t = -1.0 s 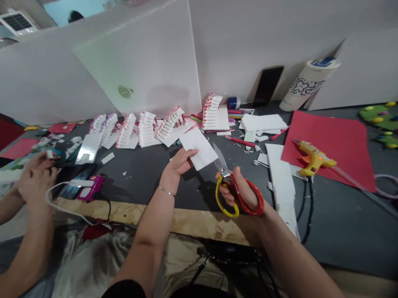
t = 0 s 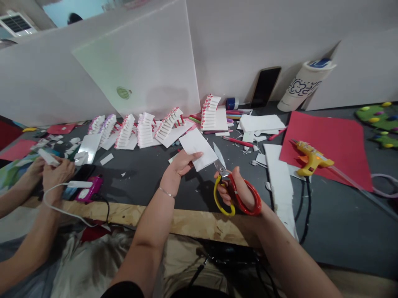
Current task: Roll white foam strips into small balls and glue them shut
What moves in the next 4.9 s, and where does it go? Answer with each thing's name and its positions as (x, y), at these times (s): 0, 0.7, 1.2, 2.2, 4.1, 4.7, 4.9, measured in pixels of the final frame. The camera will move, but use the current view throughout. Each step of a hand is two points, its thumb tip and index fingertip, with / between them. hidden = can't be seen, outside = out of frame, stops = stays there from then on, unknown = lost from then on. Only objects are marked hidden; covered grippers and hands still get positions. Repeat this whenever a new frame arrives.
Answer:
white foam sheet: (198, 149) (198, 148) (204, 153) (203, 152) (213, 156) stops
left hand: (204, 156)/(202, 148) (204, 155)/(203, 148) (210, 160)/(209, 154) (209, 159)/(208, 152) (220, 160)/(218, 157) stops
right hand: (231, 165)/(216, 178) (232, 166)/(215, 178) (234, 167)/(213, 175) (237, 165)/(217, 178) (238, 166)/(228, 176) stops

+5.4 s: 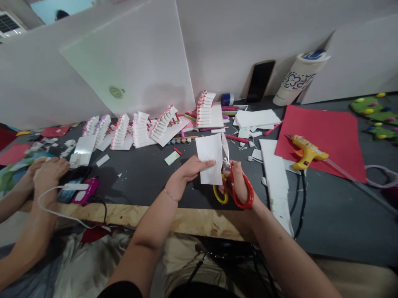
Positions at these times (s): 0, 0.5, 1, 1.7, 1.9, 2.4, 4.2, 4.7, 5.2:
white foam sheet: (210, 159) (210, 159) (191, 153) (190, 159) (192, 158) (198, 161) stops
scissors with red and yellow handles: (229, 174) (231, 174) (236, 164) (224, 171) stops
left hand: (217, 165)/(216, 161) (217, 166)/(216, 162) (194, 151)/(194, 147) (191, 154)/(189, 152) (195, 156)/(193, 154) (199, 158)/(197, 158) stops
right hand: (236, 162)/(226, 168) (235, 161)/(227, 166) (227, 161)/(236, 160) (245, 118)/(248, 115) (256, 94)/(273, 87) (243, 92)/(265, 83) (258, 88)/(260, 90) (244, 92)/(266, 82) (245, 90)/(264, 82)

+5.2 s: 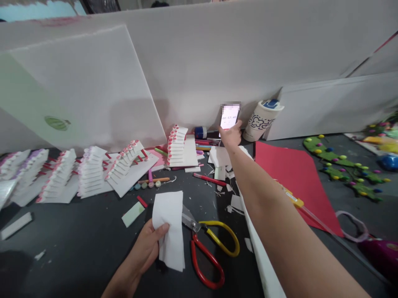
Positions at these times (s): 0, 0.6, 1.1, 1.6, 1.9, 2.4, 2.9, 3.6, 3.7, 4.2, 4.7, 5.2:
white foam sheet: (169, 228) (169, 225) (174, 265) outside outside outside outside outside outside outside outside outside
left hand: (172, 226)/(167, 219) (171, 230)/(169, 215) (153, 285)/(159, 248) outside/(152, 293) outside/(150, 297) outside outside outside outside outside outside outside
right hand: (219, 128)/(235, 122) (209, 160)/(210, 159) (197, 283)/(195, 267) outside/(205, 291) outside outside outside outside outside outside/(206, 286) outside outside

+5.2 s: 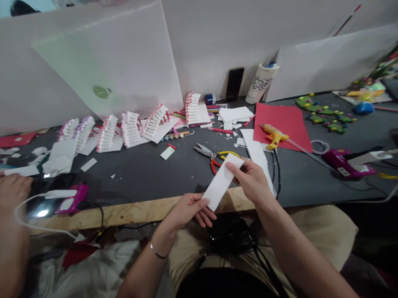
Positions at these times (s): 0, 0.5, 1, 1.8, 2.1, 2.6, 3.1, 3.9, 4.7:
white foam sheet: (222, 182) (214, 192) (219, 197) (216, 200) (215, 170) (196, 169) (184, 146) (188, 148) (194, 150)
scissors with red and yellow handles: (217, 157) (217, 157) (217, 157) (217, 157) (217, 157) (217, 157) (224, 162) (224, 191) (222, 191)
left hand: (211, 202)/(211, 210) (215, 191)/(216, 195) (216, 200)/(216, 203) (227, 195)/(216, 202) (197, 172)/(196, 170) (199, 168)/(201, 168) (183, 146)/(187, 143) (188, 148)/(191, 146) (194, 151)/(197, 149)
right hand: (226, 163)/(228, 169) (223, 209)/(212, 212) (232, 175)/(225, 163) (223, 189)/(222, 188) (225, 169)/(225, 174) (220, 170)/(219, 166) (224, 169)/(223, 159) (229, 182)/(211, 189) (226, 180)/(212, 187)

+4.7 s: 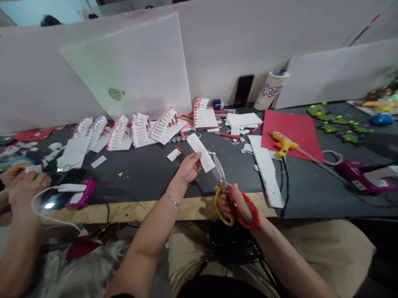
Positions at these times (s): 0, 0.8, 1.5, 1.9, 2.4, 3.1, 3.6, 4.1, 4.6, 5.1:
white foam sheet: (201, 152) (201, 153) (207, 156) (207, 157) (207, 157) (211, 161) (210, 161) (211, 160) (212, 162) (214, 168)
left hand: (201, 153)/(204, 152) (201, 153)/(204, 152) (207, 157)/(210, 157) (208, 157)/(210, 156) (208, 157)/(209, 158) (215, 163)/(216, 163) (215, 163)/(214, 165) (215, 163)/(215, 166) (214, 163)/(215, 165) (217, 169)/(218, 171)
right hand: (232, 184)/(217, 190) (230, 186)/(217, 192) (231, 181)/(216, 187) (233, 181)/(215, 189) (230, 183)/(214, 189) (233, 180)/(215, 199) (233, 180)/(221, 200) (227, 182)/(222, 192) (227, 183)/(219, 186) (227, 181)/(227, 169)

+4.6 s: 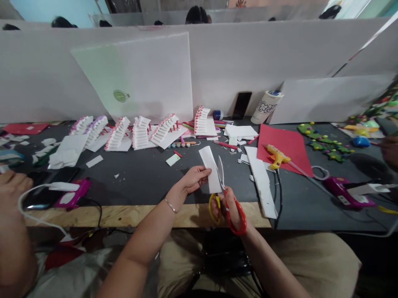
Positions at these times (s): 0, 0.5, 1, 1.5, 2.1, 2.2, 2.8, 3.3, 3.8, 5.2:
white foam sheet: (211, 169) (214, 175) (214, 175) (214, 175) (215, 177) (215, 177) (216, 178) (200, 162) (198, 164) (209, 154)
scissors with red and yellow handles: (226, 198) (226, 196) (226, 195) (226, 196) (227, 194) (227, 194) (229, 192) (232, 163) (231, 158) (231, 158)
left hand: (214, 170)/(214, 173) (217, 176)/(217, 179) (217, 178)/(218, 179) (217, 178)/(217, 180) (219, 181)/(219, 183) (219, 182)/(220, 183) (220, 183)/(221, 184) (203, 162)/(201, 163) (203, 165)/(197, 158) (210, 161)/(205, 161)
right hand: (226, 191)/(218, 194) (227, 189)/(226, 177) (229, 188)/(225, 176) (226, 187)/(224, 178) (230, 186)/(229, 174) (230, 186)/(228, 174) (229, 183)/(227, 175) (224, 164)/(230, 152) (205, 162)/(205, 163) (217, 157)/(216, 158)

